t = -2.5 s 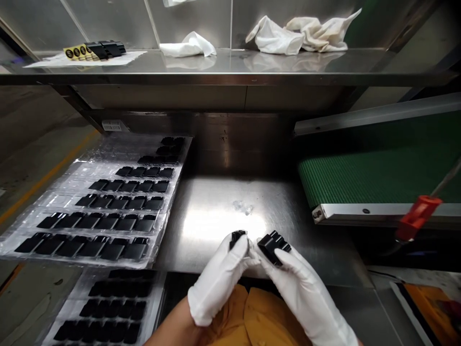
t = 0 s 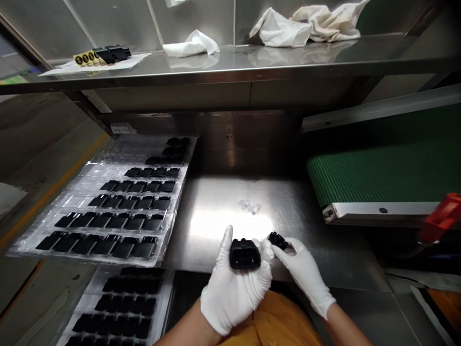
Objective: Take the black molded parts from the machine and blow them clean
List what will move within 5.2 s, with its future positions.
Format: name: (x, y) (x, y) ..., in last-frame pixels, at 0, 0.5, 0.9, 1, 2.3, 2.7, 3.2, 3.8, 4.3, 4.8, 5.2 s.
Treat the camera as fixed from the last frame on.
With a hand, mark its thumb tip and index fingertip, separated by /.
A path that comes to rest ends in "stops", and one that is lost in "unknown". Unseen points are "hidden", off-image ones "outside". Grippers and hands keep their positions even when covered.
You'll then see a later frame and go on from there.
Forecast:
black molded plastic part: (245, 256) (251, 259) (262, 260) (265, 265) (305, 281) (320, 301) (301, 290) (278, 297) (279, 293) (277, 297) (274, 297)
red air blow gun: (443, 217) (443, 217) (443, 217) (443, 217) (444, 204) (434, 211) (392, 266) (348, 325) (343, 320) (337, 313) (334, 311)
left hand: (234, 229)/(252, 240) (242, 232)/(260, 244) (257, 234)/(269, 239) (262, 236)/(278, 240) (283, 246)/(315, 265) (296, 262)/(327, 278) (313, 287)/(304, 267) (287, 320)/(283, 295) (288, 314)/(285, 300) (287, 296)/(282, 292) (283, 289)/(277, 288)
right hand: (273, 245)/(276, 244) (281, 247)/(282, 235) (273, 269)/(264, 256) (271, 267)/(263, 264) (396, 204)/(421, 171) (392, 217)/(428, 181) unknown

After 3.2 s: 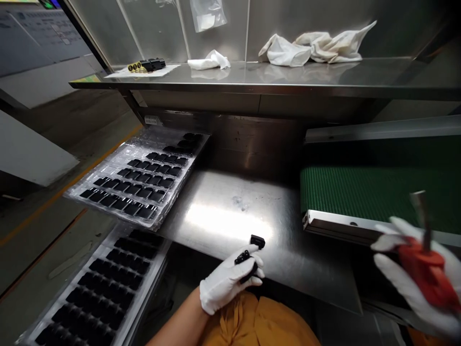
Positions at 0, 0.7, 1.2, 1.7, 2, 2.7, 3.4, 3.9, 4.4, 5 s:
black molded plastic part: (246, 264) (246, 286) (248, 283) (244, 285) (242, 285) hidden hidden (245, 277) (242, 276) (237, 279)
red air blow gun: (341, 273) (295, 319) (294, 316) (290, 309) (288, 306) (288, 303) (287, 307) (288, 307) (286, 305) (283, 301)
left hand: (254, 262)/(258, 251) (247, 306)/(251, 286) (250, 302)/(251, 290) (253, 287)/(251, 283) (252, 281)/(247, 279) (254, 286)/(249, 283) (252, 290)/(247, 287) (245, 292)/(246, 286) (250, 292)/(246, 282) (244, 275)/(242, 271)

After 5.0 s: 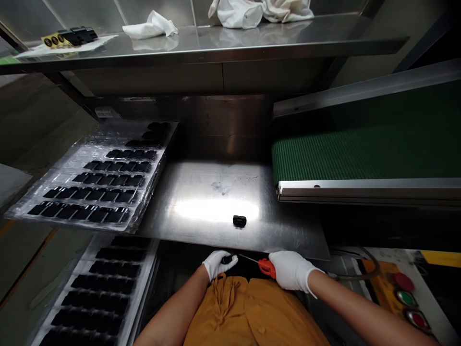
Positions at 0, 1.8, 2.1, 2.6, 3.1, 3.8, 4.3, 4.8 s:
black molded plastic part: (227, 259) (230, 261) (235, 256) (234, 258) (234, 258) (235, 264) (228, 266) (219, 268)
red air blow gun: (267, 268) (268, 267) (270, 268) (270, 270) (270, 273) (266, 272) (263, 274) (274, 283)
left hand: (233, 254)/(231, 251) (238, 264)/(236, 257) (246, 268)/(241, 260) (234, 266)/(239, 259) (232, 266)/(240, 260) (236, 275)/(237, 268) unknown
right hand: (281, 281)/(277, 274) (283, 282)/(278, 274) (284, 279)/(280, 274) (287, 283)/(281, 277) (286, 284)/(279, 277) (276, 278)/(273, 277) (266, 281)/(268, 278) (278, 284)/(273, 282)

